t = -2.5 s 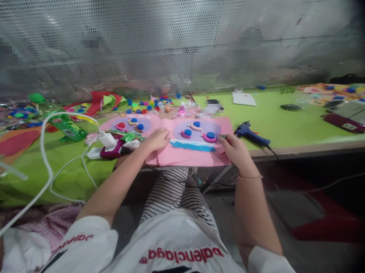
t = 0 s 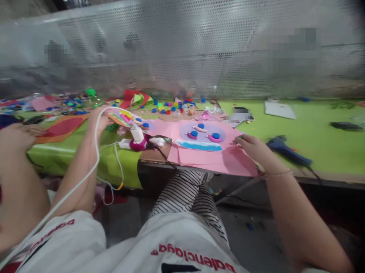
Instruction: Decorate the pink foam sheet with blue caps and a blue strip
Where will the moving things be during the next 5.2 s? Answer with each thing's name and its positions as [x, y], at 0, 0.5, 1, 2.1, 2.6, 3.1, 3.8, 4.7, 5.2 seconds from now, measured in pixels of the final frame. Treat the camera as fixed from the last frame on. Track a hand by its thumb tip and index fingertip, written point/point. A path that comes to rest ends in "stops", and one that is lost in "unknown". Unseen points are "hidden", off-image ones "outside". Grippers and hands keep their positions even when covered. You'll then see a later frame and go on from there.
pink foam sheet with red and blue caps: [131, 121] [140, 125] stops
left hand: [110, 108]/[113, 110] [177, 185]/[176, 164] [175, 169]/[180, 146] [182, 175]/[194, 166] [181, 167]/[193, 157] [177, 168]/[191, 159] [177, 177]/[181, 162] [172, 164]/[188, 151] [170, 166]/[184, 152]

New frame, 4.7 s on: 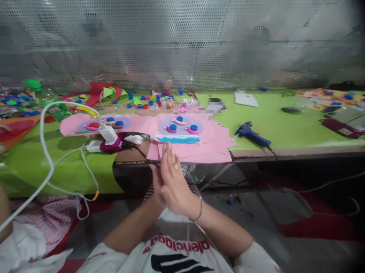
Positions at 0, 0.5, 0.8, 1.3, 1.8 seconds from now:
left hand: [150, 164]/[166, 147] [148, 166]/[163, 149] [144, 169]/[153, 150] [147, 160]/[164, 141] [150, 155]/[163, 139]
right hand: [162, 184]/[165, 151] [161, 168]/[168, 143] [157, 182]/[160, 152] [173, 151]/[177, 128] [159, 175]/[160, 146]

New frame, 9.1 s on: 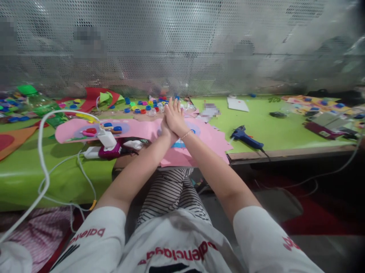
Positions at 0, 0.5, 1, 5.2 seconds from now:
left hand: [167, 112]/[174, 103] [162, 114]/[176, 110] [157, 113]/[172, 108] [162, 115]/[174, 114]
right hand: [164, 106]/[169, 98] [168, 101]/[164, 105] unknown

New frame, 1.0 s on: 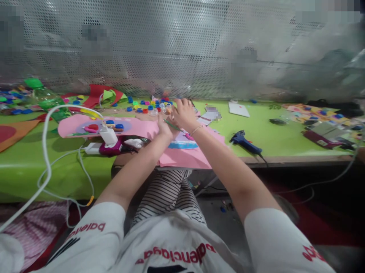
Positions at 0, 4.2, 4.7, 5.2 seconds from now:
left hand: [159, 113]/[174, 109] [164, 116]/[176, 115] [166, 112]/[175, 112] [170, 109]/[174, 110]

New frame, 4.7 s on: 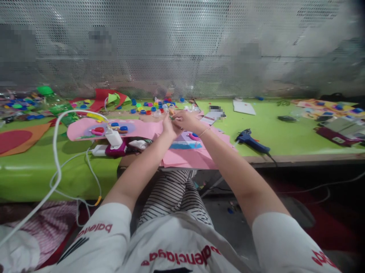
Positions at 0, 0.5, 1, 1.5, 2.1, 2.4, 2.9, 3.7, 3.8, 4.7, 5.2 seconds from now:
green clay piece: [174, 119] [175, 121] [177, 122] [179, 116] stops
left hand: [169, 113]/[178, 113] [173, 110]/[177, 111] [176, 111]/[179, 111] [184, 116]/[180, 116] [182, 114]/[179, 116] [182, 114]/[178, 116] [183, 116]/[181, 117] [176, 114]/[175, 114] [175, 114]/[174, 114] [180, 114]/[179, 115] unknown
right hand: [175, 121]/[172, 122] [180, 124]/[176, 122] [179, 124]/[178, 124] [183, 119]/[183, 120] [185, 116]/[188, 119] [186, 116]/[189, 120] [184, 118]/[185, 119] [185, 117]/[188, 118] [186, 116]/[188, 117] [184, 117]/[188, 119] [186, 114]/[189, 117]

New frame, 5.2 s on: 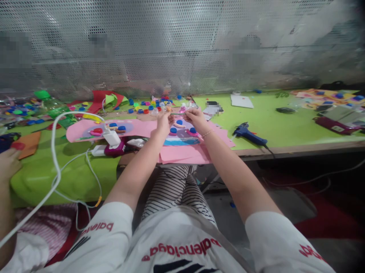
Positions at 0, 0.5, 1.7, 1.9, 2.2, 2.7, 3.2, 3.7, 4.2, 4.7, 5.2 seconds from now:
green clay piece: [177, 114] [178, 114] [167, 120] [170, 120] [175, 121] [174, 124] [163, 118] stops
right hand: [182, 111]/[186, 113] [181, 113]/[185, 115] [177, 119]/[174, 119] [182, 111]/[178, 106] [176, 115]/[176, 103] [181, 110]/[177, 101] [177, 118]/[173, 115] [175, 118]/[174, 118] [176, 117]/[176, 118] [177, 115]/[173, 116] [175, 119]/[170, 116]

